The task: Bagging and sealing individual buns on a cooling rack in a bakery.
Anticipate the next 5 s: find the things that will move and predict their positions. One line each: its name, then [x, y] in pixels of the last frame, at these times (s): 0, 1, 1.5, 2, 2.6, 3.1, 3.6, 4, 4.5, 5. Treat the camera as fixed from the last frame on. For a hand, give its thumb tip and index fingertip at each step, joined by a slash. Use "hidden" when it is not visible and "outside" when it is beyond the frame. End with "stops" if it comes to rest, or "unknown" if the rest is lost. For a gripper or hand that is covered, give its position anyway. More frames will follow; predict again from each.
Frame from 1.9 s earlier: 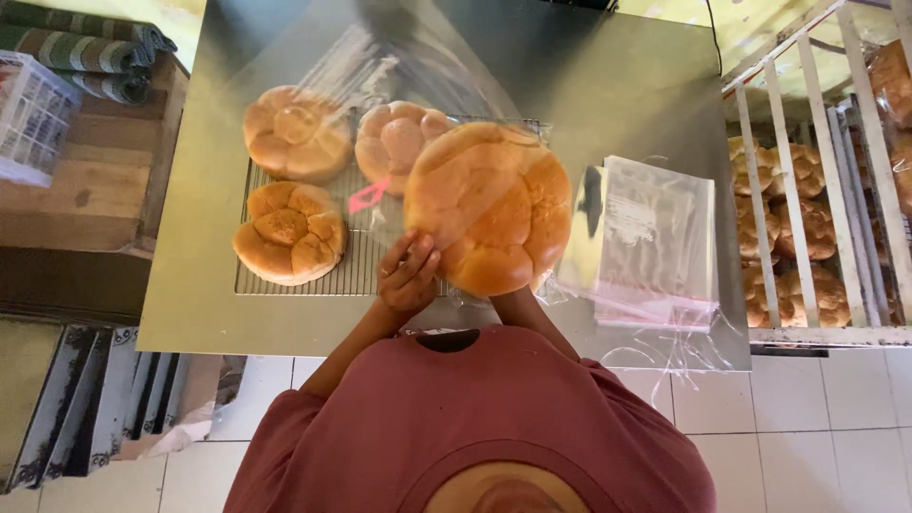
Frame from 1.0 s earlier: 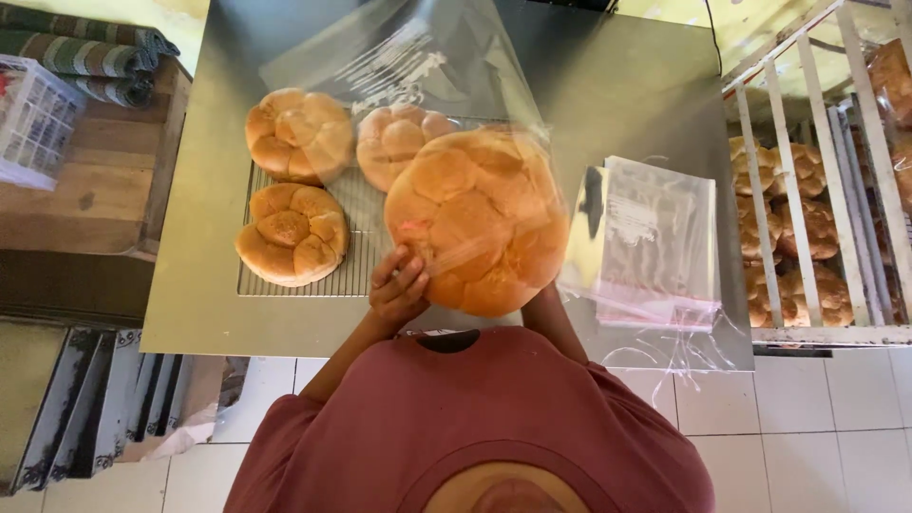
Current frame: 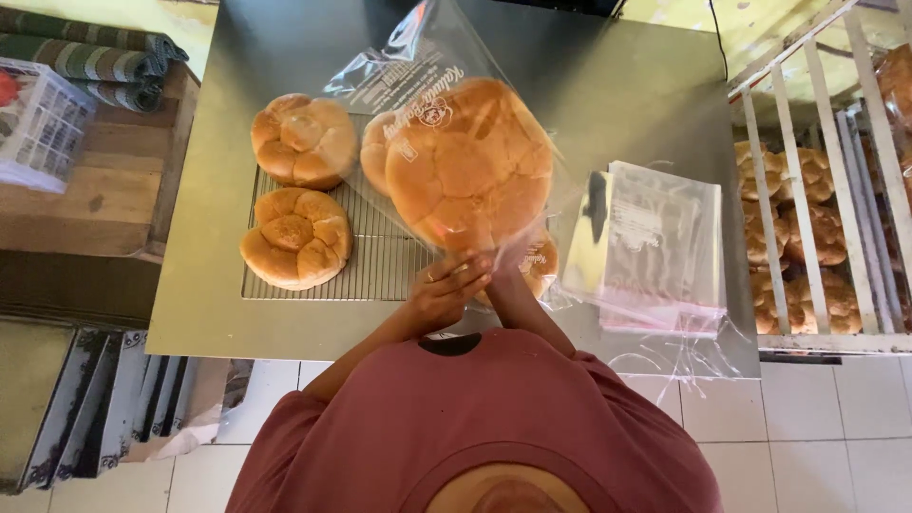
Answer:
round flower-shaped bun: [469, 165] [468, 158] [497, 143] [533, 143] [463, 202] [423, 225] [406, 235] [395, 241] [393, 241] [405, 244]
clear printed plastic bag: [442, 128] [450, 136] [488, 133] [525, 135] [467, 195] [426, 221] [409, 228] [398, 234] [393, 235] [405, 237]
left hand: [466, 279]/[485, 275] [519, 232]/[536, 206] [518, 263]/[538, 255] [472, 240]/[471, 236] [469, 270]/[461, 278] [432, 253]/[428, 268] [381, 254]/[379, 267] [351, 264]/[348, 281] [352, 267]/[346, 289] [333, 240]/[332, 244]
right hand: [543, 215]/[509, 188] [600, 228]/[565, 196] [557, 196]/[527, 163] [566, 197]/[541, 163] [519, 197]/[491, 183] [468, 216]/[450, 213] [480, 187]/[502, 151] [426, 183]/[440, 147] [442, 185]/[434, 180] [469, 207]/[467, 203]

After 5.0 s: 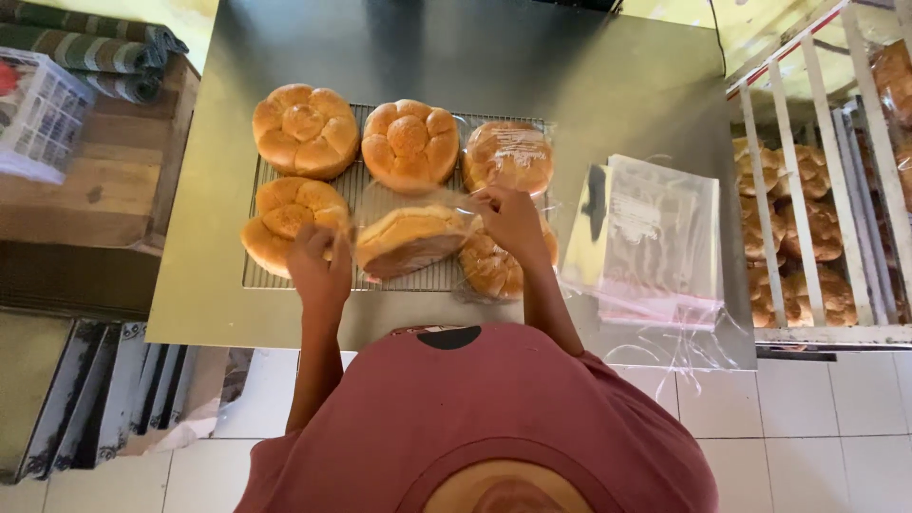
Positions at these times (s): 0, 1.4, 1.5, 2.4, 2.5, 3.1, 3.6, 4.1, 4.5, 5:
round flower-shaped bun: [412, 241] [415, 252] [414, 253] [426, 244] [426, 245] [430, 247] [424, 250] [423, 253] [421, 253] [414, 251]
clear printed plastic bag: [412, 234] [414, 245] [414, 246] [425, 238] [425, 239] [430, 240] [427, 238] [429, 240] [425, 242] [418, 241]
thin adhesive backing strip: hidden hidden hidden [423, 188] [423, 189] [428, 190] [446, 161] [472, 153] [496, 132] [546, 118]
left hand: [339, 236]/[338, 240] [387, 215]/[387, 195] [393, 217]/[387, 196] [393, 232]/[389, 215] [392, 235]/[390, 220] [386, 249]/[385, 235] [376, 251]/[377, 241] [369, 251]/[369, 240] [363, 253]/[362, 244] [354, 248]/[354, 241]
right hand: [476, 203]/[474, 199] [394, 210]/[394, 195] [393, 209]/[391, 193] [427, 172]/[427, 172] [428, 171]/[427, 172] [438, 157]/[436, 164] [458, 130]/[453, 138] [495, 97]/[489, 110] [539, 67]/[529, 80] [629, 40]/[608, 45]

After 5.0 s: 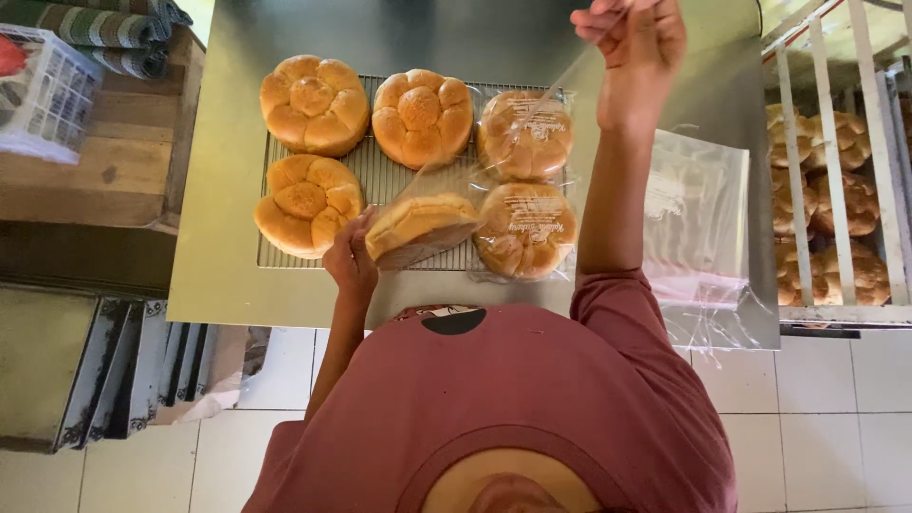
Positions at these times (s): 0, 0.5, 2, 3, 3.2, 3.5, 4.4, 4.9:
round flower-shaped bun: [420, 231] [415, 230] [412, 225] [414, 190] [423, 196] [435, 168] [430, 204] [430, 204]
clear printed plastic bag: [425, 221] [418, 219] [412, 219] [414, 190] [423, 196] [435, 168] [430, 203] [430, 203]
thin adhesive backing strip: [556, 88] hidden hidden hidden hidden hidden hidden [765, 455]
left hand: [360, 229]/[359, 222] [351, 226]/[349, 217] [331, 227]/[343, 228] [340, 211]/[330, 198] [345, 205]/[344, 200] [350, 176]/[358, 177] [394, 265]/[390, 230] [460, 254]/[455, 208]
right hand: outside/[623, 6] [660, 77]/[630, 74] [478, 182]/[475, 184] [478, 172]/[483, 172] [488, 186]/[490, 180] [514, 184]/[514, 189] [502, 275]/[496, 253] [689, 355]/[700, 335]

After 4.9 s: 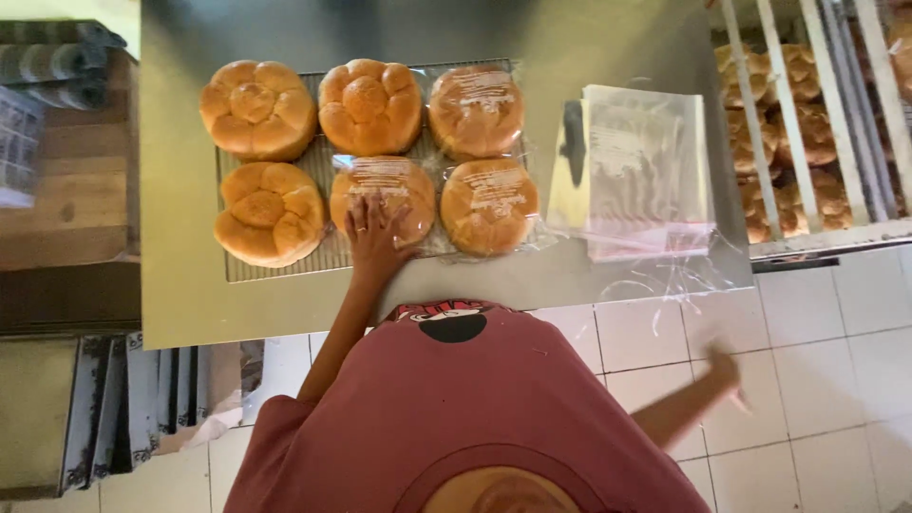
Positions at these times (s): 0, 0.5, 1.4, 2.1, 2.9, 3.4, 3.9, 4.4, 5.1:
clear printed plastic bag: [647, 172] [647, 172] [625, 170] [619, 168] [625, 169] stops
left hand: [419, 247]/[405, 202] [474, 259]/[479, 228] [492, 242]/[493, 213] [489, 246]/[492, 213] [460, 236]/[462, 216] [411, 235]/[416, 221] stops
right hand: [659, 314]/[668, 292] [580, 205]/[583, 194] [583, 192]/[580, 197] [596, 198]/[618, 192] [633, 213]/[672, 233] [642, 223]/[658, 231] [653, 213]/[671, 220] [668, 223]/[672, 225] [656, 186]/[665, 176]

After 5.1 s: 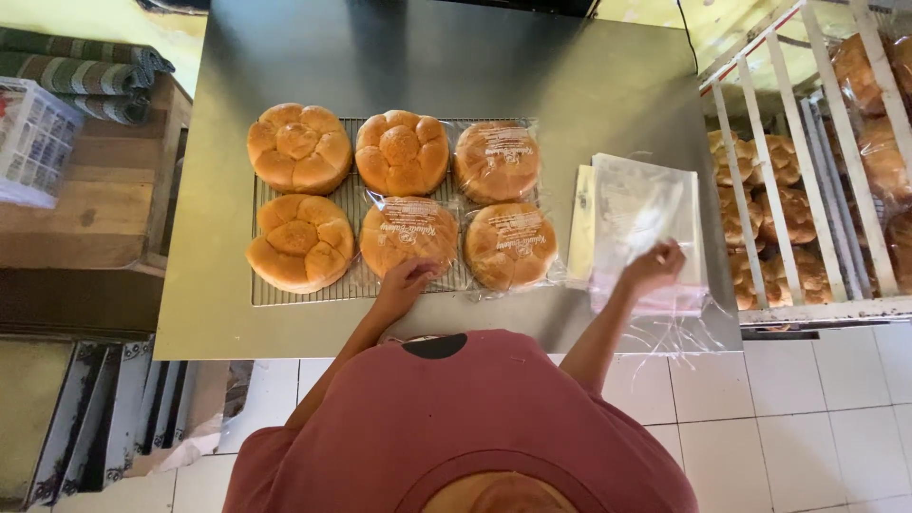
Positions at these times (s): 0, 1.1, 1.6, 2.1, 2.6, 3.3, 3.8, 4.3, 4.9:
clear printed plastic bag: [641, 231] [489, 230] [503, 211] [461, 228] [489, 228] [466, 221] [443, 236] [279, 246] [224, 276]
left hand: [431, 274]/[435, 264] [435, 244]/[435, 227] [432, 261]/[443, 235] [416, 258]/[434, 238] [465, 285]/[494, 273] [432, 273]/[451, 253] [406, 289]/[431, 264] [272, 298]/[263, 262] [259, 315]/[242, 273]
right hand: [666, 247]/[675, 239] [507, 227]/[530, 215] [506, 237]/[523, 227] [513, 263]/[514, 253] [483, 277]/[480, 273] [447, 254]/[457, 228] [432, 290]/[423, 275] [513, 142]/[486, 127] [406, 111]/[420, 119]

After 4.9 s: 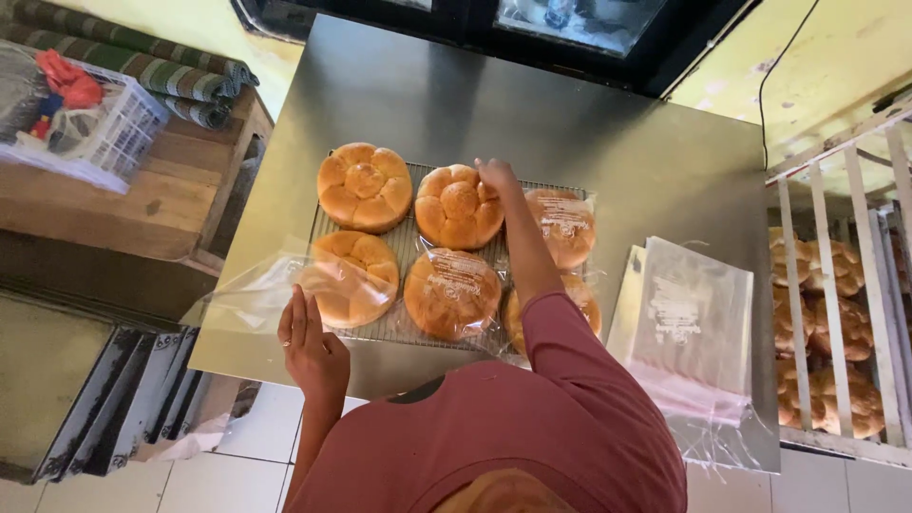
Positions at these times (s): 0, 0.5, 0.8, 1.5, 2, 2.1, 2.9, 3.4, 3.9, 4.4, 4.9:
clear printed plastic bag: [292, 292] [284, 296] [286, 298] [290, 291] [285, 272] [300, 265] [387, 231] [388, 230] [407, 229] [404, 227] [431, 217]
round flower-shaped bun: [459, 207] [458, 215] [460, 214] [458, 212] [461, 211] [468, 200] [526, 284] [487, 319] [484, 315] [489, 284] [492, 284]
left hand: [314, 335]/[309, 293] [321, 333]/[320, 290] [324, 334]/[323, 294] [321, 329]/[317, 286] [315, 292]/[304, 245] [315, 285]/[301, 241] [392, 285]/[392, 257] [406, 283]/[407, 245] [430, 293]/[427, 255] [443, 313]/[462, 280] [447, 311]/[463, 291]
right hand: [475, 156]/[487, 166] [471, 172]/[481, 185] [474, 166]/[485, 177] [487, 165]/[465, 179] [500, 177]/[476, 180] [506, 177]/[479, 178] [577, 241]/[540, 233] [607, 297]/[567, 284] [611, 307]/[569, 290] [608, 313]/[566, 293] [555, 272]/[516, 249]

